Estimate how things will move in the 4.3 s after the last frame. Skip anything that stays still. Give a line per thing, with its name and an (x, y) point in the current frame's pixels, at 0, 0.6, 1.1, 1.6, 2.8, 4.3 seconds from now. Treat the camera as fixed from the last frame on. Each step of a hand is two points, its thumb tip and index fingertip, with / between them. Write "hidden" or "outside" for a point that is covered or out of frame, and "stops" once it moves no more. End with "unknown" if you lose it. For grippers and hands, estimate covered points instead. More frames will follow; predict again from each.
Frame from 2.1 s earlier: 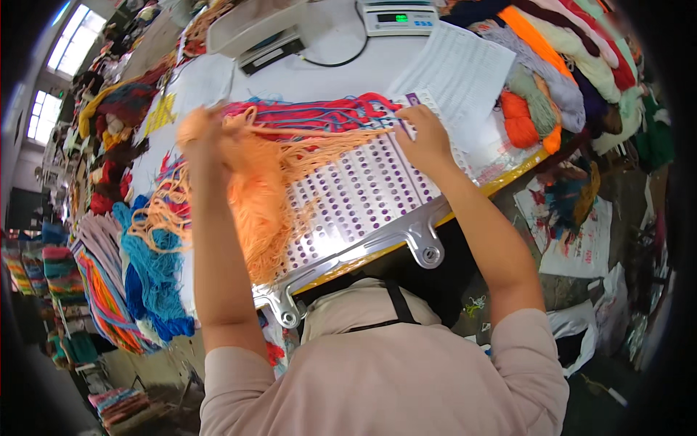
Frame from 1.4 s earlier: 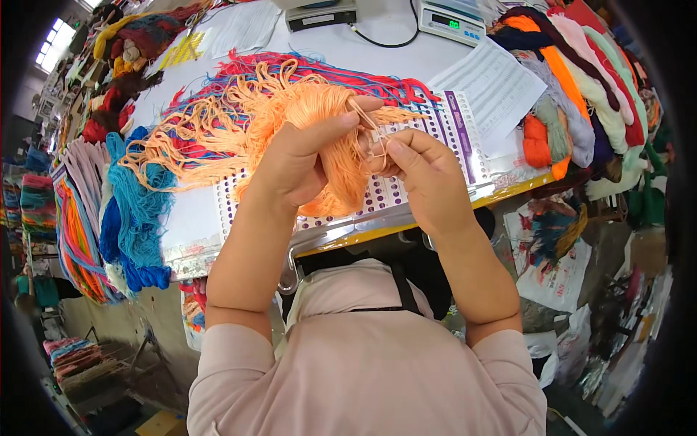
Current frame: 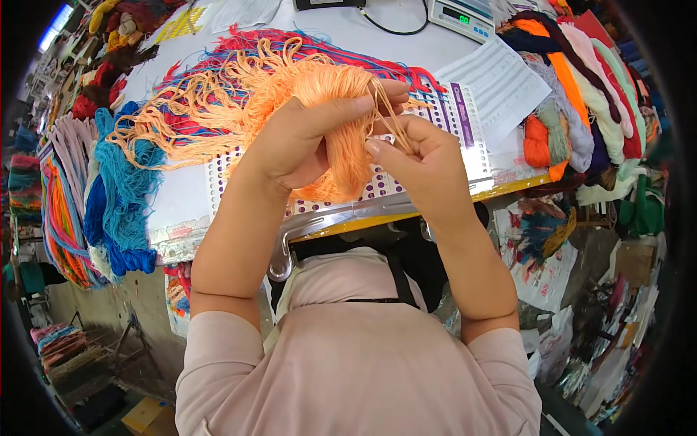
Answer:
peach-orange thread skein: (332, 114) (263, 133) (327, 94) (329, 107) (335, 95) (134, 140)
left hand: (368, 98)/(395, 86) (179, 89)/(187, 89) (416, 81)/(418, 81) (445, 109)/(447, 115) (341, 36)/(341, 32) (111, 180)/(136, 139)
right hand: (379, 138)/(378, 134) (585, 166)/(583, 168) (504, 108)/(493, 102) (454, 110)/(451, 112) (458, 115)/(458, 106) (205, 46)/(191, 6)

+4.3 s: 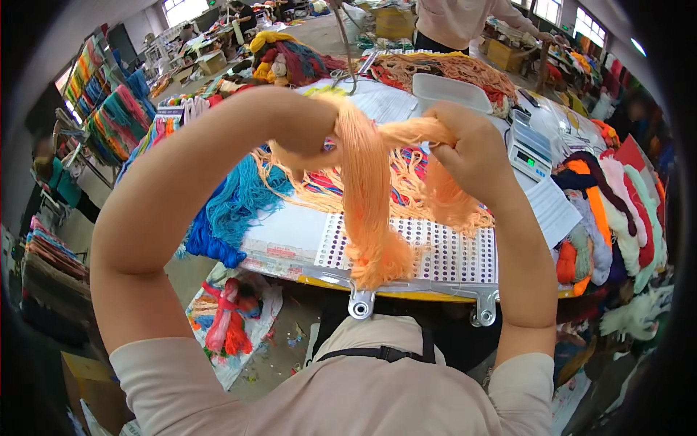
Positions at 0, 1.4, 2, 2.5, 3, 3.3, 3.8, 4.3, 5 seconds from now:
peach-orange thread skein: (368, 163) (201, 280) (188, 332) (184, 339) (160, 318) (201, 322) (221, 321) stops
left hand: (339, 173)/(354, 164) (142, 278)/(145, 266) (140, 340)/(139, 340) (160, 325)/(158, 329) (143, 320)/(143, 325) (206, 288)/(210, 295) (239, 296)/(233, 293) (171, 260)/(161, 263) (229, 178)/(223, 178)
right hand: (432, 147)/(432, 124) (311, 290)/(303, 269) (304, 248)/(301, 241) (284, 245)/(275, 226) stops

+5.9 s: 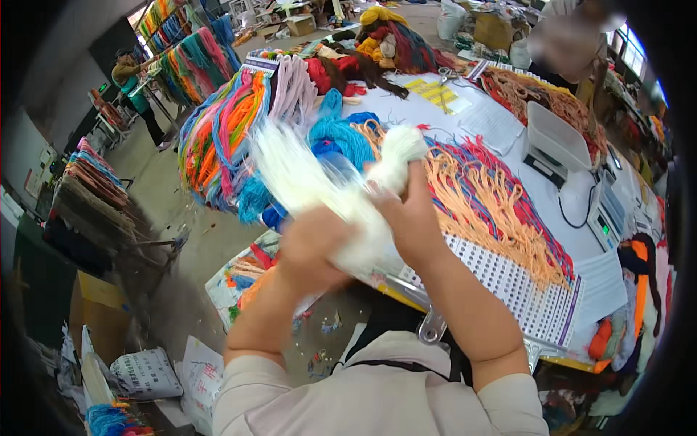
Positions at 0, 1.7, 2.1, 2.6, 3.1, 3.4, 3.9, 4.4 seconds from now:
cream-white thread skein: (338, 202) (430, 275) (443, 287) (390, 280) (397, 289) (398, 288) (392, 281) (385, 275)
left hand: (356, 244)/(349, 217) (429, 272)/(434, 252) (442, 249)/(460, 253) (338, 257)/(351, 247) (399, 262)/(429, 261) (405, 268)/(434, 263) (400, 263)/(425, 256) (398, 265)/(416, 253)
right hand: (368, 195)/(395, 149) (447, 288)/(457, 271) (465, 273)/(472, 263) (432, 251)/(423, 248) (412, 289)/(411, 282) (418, 288)/(419, 288) (415, 284)/(417, 279) (421, 282)/(423, 282)

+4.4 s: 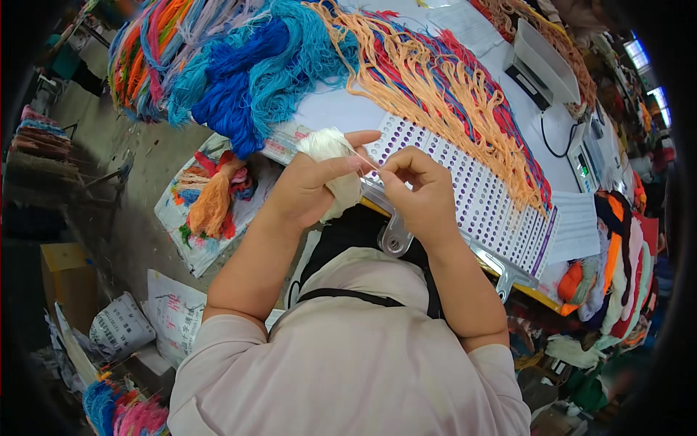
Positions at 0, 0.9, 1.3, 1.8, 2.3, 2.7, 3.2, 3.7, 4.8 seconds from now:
cream-white thread skein: (335, 169) (322, 110) (339, 104) (338, 118) (349, 110) (260, 74) (387, 97) (370, 114) (356, 108)
left hand: (353, 154)/(377, 139) (381, 120)/(382, 120) (387, 120)/(385, 123) (373, 95)/(371, 99) (388, 95)/(394, 84) outside (416, 62)/(439, 71) (394, 64)/(424, 80) (396, 125)/(394, 129)
right hand: (385, 178)/(388, 178) (402, 119)/(402, 115) (396, 121)/(399, 117) (406, 124)/(406, 119) (406, 121)/(406, 116) (406, 123)/(404, 117) (404, 92)/(402, 87) (428, 108)/(425, 107) (405, 125)/(409, 119)

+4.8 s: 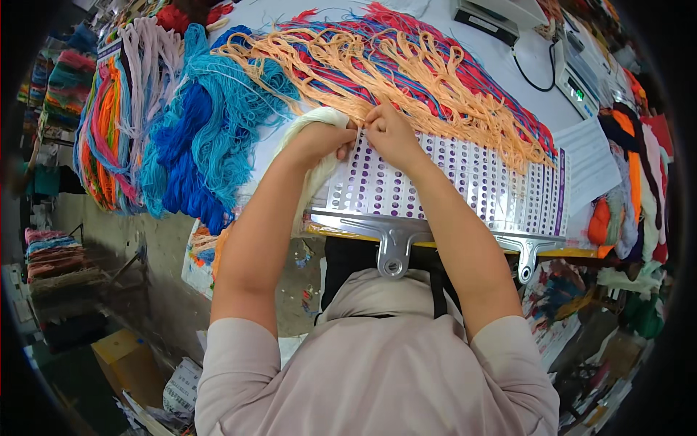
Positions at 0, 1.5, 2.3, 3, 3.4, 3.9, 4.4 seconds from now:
cream-white thread skein: (308, 136) (326, 143) (223, 184) (320, 132) (303, 149) (313, 152) (252, 137)
left hand: (356, 136)/(355, 141) (335, 84)/(370, 79) (170, 103)/(177, 91) (365, 136)/(365, 140) (332, 111)/(333, 119) (345, 118)/(345, 120) (263, 30)/(272, 35)
right hand: (367, 131)/(369, 122) (347, 120)/(343, 113) (639, 205)/(641, 208) (380, 130)/(382, 122) (389, 131)/(386, 125) (393, 131)/(390, 123) (384, 129)/(382, 122)

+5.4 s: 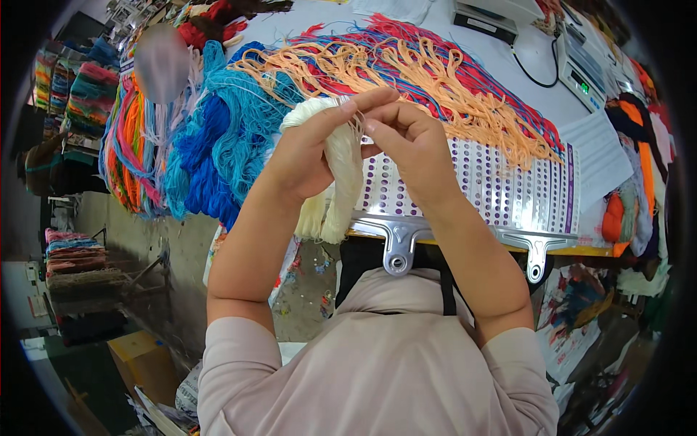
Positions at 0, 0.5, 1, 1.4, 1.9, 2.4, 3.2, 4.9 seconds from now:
cream-white thread skein: (338, 158) (326, 160) (313, 166) (326, 142) (325, 165) (286, 168) (350, 155) (260, 178)
left hand: (348, 102)/(385, 94) (312, 99)/(339, 94) (339, 125)/(341, 115) (385, 141)/(385, 146) (343, 117)/(348, 120) (290, 90)/(296, 95) (360, 98)/(400, 90) (197, 109)/(210, 75)
right hand: (369, 126)/(364, 125) (429, 104)/(420, 98) (510, 124)/(499, 113) (396, 135)/(396, 127) (402, 137)/(401, 128) (406, 136)/(403, 129) (376, 126)/(368, 122) (631, 200)/(630, 207)

